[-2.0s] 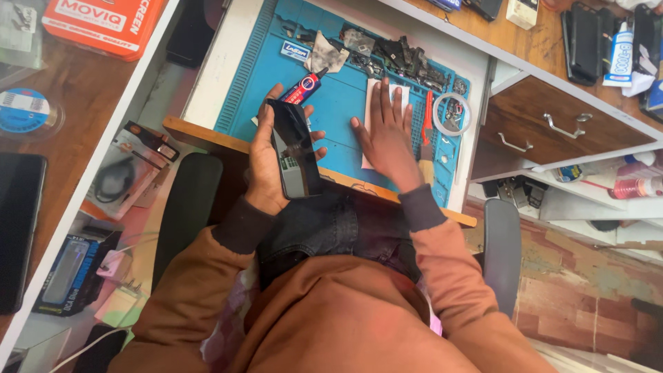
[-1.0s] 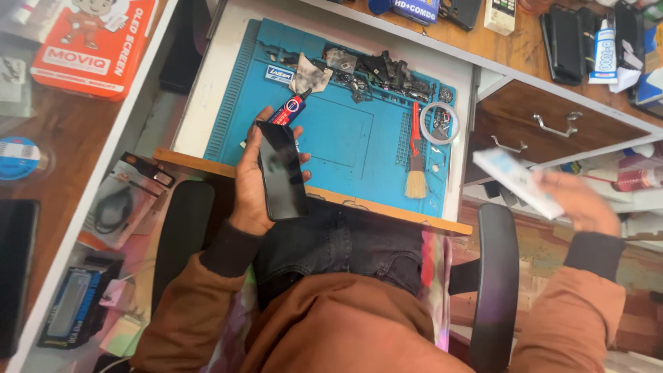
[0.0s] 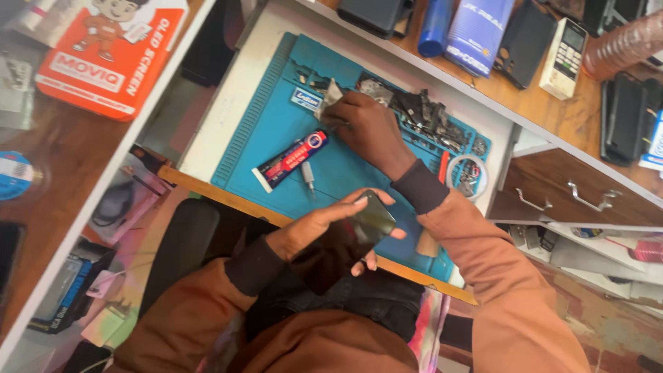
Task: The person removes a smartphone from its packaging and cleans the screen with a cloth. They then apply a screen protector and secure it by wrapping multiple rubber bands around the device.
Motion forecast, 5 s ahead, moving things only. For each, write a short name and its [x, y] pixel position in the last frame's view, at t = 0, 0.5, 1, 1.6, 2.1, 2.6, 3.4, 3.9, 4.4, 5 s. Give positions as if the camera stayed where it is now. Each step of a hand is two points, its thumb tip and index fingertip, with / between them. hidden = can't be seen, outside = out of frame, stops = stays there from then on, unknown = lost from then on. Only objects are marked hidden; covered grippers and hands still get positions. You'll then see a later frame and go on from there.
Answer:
dark blue smartphone: [344, 241] [332, 237] [322, 221] [321, 221] [326, 220] [334, 226] [333, 220] [335, 224] [329, 222] [321, 218]
stained white cleaning cloth: [329, 100] [392, 169] [398, 179] [394, 198] [398, 190] [392, 195] [403, 211] stops
clear ribbed plastic bottle: [625, 47] [625, 47] [625, 47] [625, 47] [625, 47] [625, 47] [625, 47] [628, 81] [631, 113] [498, 189]
left hand: [361, 198]/[388, 200] [346, 194]/[374, 195] [335, 178]/[354, 178] [332, 175]/[348, 171] [338, 181]/[361, 177] [345, 186]/[374, 187] [339, 181]/[372, 180] [346, 183]/[374, 182] [339, 185]/[365, 177] [332, 187]/[351, 174]
right hand: [334, 127]/[329, 113] [407, 152]/[398, 154] [411, 168]/[411, 170] [402, 206]/[406, 193] [410, 195]/[414, 184] [408, 202]/[408, 183] [418, 218]/[418, 201] unknown

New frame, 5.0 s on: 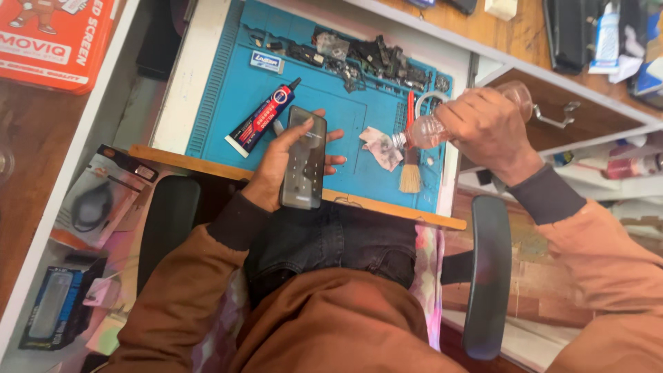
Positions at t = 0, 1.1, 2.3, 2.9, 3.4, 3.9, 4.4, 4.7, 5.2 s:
dark blue smartphone: [304, 159] [308, 161] [309, 160] [308, 161] [313, 156] [315, 158] [324, 159] [328, 168] [320, 160]
stained white cleaning cloth: [380, 148] [380, 148] [380, 148] [380, 148] [380, 148] [380, 148] [385, 144] [397, 133] [347, 171]
clear ribbed plastic bottle: [466, 116] [470, 112] [484, 112] [464, 121] [465, 113] [578, 31] [558, 58] stops
left hand: [309, 122]/[325, 114] [314, 126]/[327, 116] [316, 125]/[327, 114] [315, 124]/[331, 114] [320, 129]/[326, 122] [325, 128]/[327, 125] [326, 126]/[337, 108] [329, 133]/[335, 106] [319, 127]/[319, 108]
right hand: [447, 122]/[446, 116] [454, 114]/[458, 113] [467, 111]/[471, 111] [443, 117]/[449, 116] [437, 129]/[453, 106] [584, 5]/outside [397, 146]/[401, 134] [403, 137]/[405, 132] [356, 191]/[355, 183]

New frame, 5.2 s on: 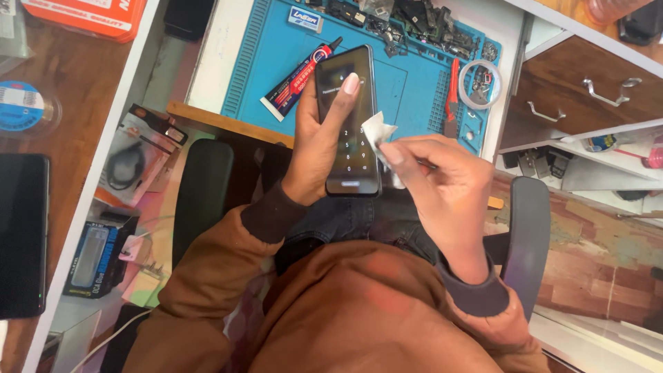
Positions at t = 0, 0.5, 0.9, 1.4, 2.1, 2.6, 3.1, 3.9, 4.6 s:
dark blue smartphone: [349, 122] [352, 133] [375, 182] [354, 164] [424, 188] [423, 203] [434, 220] [429, 237] [388, 222]
stained white cleaning cloth: [378, 135] [389, 140] [416, 171] [389, 212] [478, 153] [485, 181] [448, 191] [498, 223] [386, 164]
left hand: [351, 83]/[351, 64] [364, 101]/[342, 69] [390, 159]/[358, 98] [366, 130]/[349, 89] [438, 201]/[416, 162] [431, 223]/[411, 185] [440, 239]/[434, 170] [445, 250]/[440, 199] [374, 144]/[414, 99]
right hand: [388, 156]/[387, 146] [385, 171]/[398, 169] [411, 192]/[435, 198] [389, 228]/[405, 224] [461, 172]/[474, 169] [468, 181]/[476, 173] [453, 210]/[461, 197] [499, 237]/[513, 227] [399, 192]/[405, 176]

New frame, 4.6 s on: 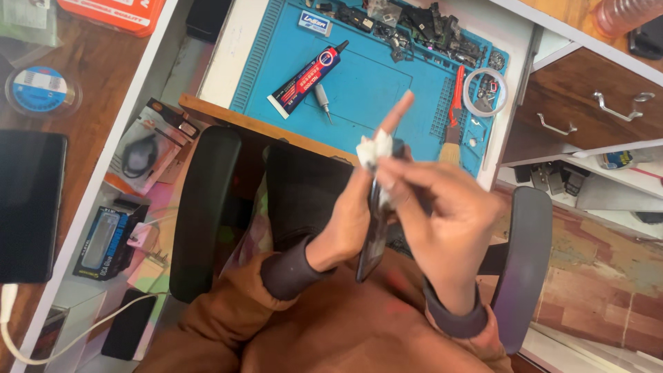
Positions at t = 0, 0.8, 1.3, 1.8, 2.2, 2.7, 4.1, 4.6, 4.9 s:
dark blue smartphone: [377, 212] [378, 195] [360, 162] [396, 183] [414, 194] [383, 169] [393, 155] [405, 156] [397, 151]
stained white cleaning cloth: [375, 155] [383, 190] [372, 236] [400, 213] [416, 205] [394, 241] [435, 208] [432, 217] [420, 217]
left hand: [363, 135]/[407, 97] [361, 128]/[378, 78] [345, 100]/[393, 91] [380, 114]/[417, 125] [397, 140]/[424, 145] [354, 94]/[388, 105] [391, 116]/[386, 73] [398, 112]/[400, 76] [404, 128]/[378, 59]
right hand: [391, 185]/[397, 170] [384, 184]/[389, 187] [372, 232]/[379, 221] [402, 215]/[410, 203] [411, 205]/[418, 198] [397, 253]/[410, 246] [441, 219]/[449, 212] [445, 229]/[453, 218] [425, 236]/[439, 218]

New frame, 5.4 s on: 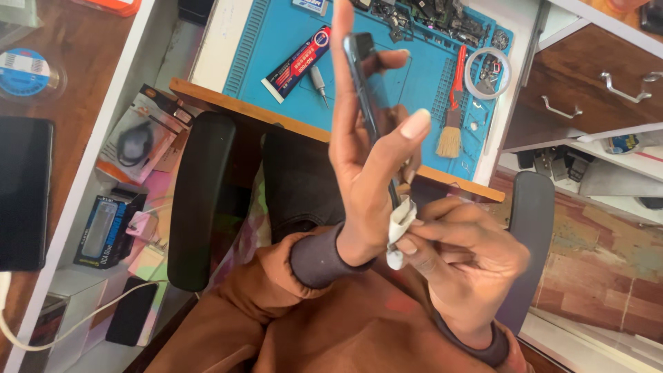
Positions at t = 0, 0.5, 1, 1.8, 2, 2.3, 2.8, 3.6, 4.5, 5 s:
dark blue smartphone: [375, 119] [394, 116] [373, 130] [374, 114] [399, 136] [387, 144] [402, 120] [383, 124] [405, 153] [434, 193]
stained white cleaning cloth: [400, 228] [406, 236] [407, 207] [406, 218] [419, 224] [397, 226] [436, 205] [419, 180] [438, 181] [486, 194]
left hand: [417, 133]/[344, 28] [427, 137]/[370, 36] [375, 89]/[340, 17] [423, 117]/[350, 31] [438, 133]/[372, 47] [380, 116]/[363, 47] [367, 84]/[381, 20] [364, 105]/[380, 84] [391, 150]/[380, 118] [429, 192]/[413, 162]
right hand: [400, 241]/[417, 227] [409, 231]/[424, 226] [410, 207]/[420, 206] [408, 229]/[415, 225] [415, 217]/[419, 207] [393, 234]/[408, 220] [454, 207]/[461, 195] [424, 197]/[436, 184] [435, 192]/[453, 195] [489, 207]/[496, 194]

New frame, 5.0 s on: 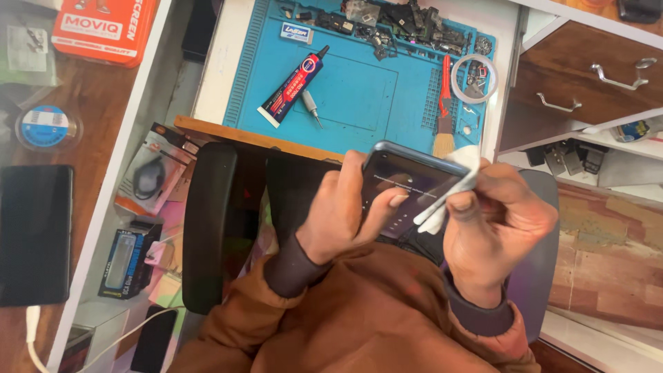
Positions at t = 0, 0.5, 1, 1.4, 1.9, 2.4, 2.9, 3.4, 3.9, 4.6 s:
dark blue smartphone: [406, 192] [392, 198] [405, 205] [397, 200] [370, 183] [356, 188] [367, 190] [359, 183] [356, 174] [358, 171]
stained white cleaning cloth: [452, 186] [393, 154] [425, 182] [447, 202] [346, 178] [388, 138] [358, 154] [339, 224] [348, 239] [386, 190]
left hand: [401, 192]/[383, 166] [399, 203]/[379, 156] [391, 199]/[378, 176] [385, 186]/[381, 158] [352, 155]/[394, 124] [333, 142]/[386, 111] [324, 139]/[400, 121] [305, 146]/[392, 122] [303, 126]/[388, 101] [299, 126]/[381, 82]
right hand: [455, 198]/[463, 186] [418, 184]/[418, 162] [434, 202]/[433, 192] [464, 203]/[467, 185] [346, 220]/[362, 163] [356, 218]/[394, 129] [341, 245]/[358, 154] [330, 285]/[344, 200] [353, 290]/[357, 215] [374, 236]/[391, 179]

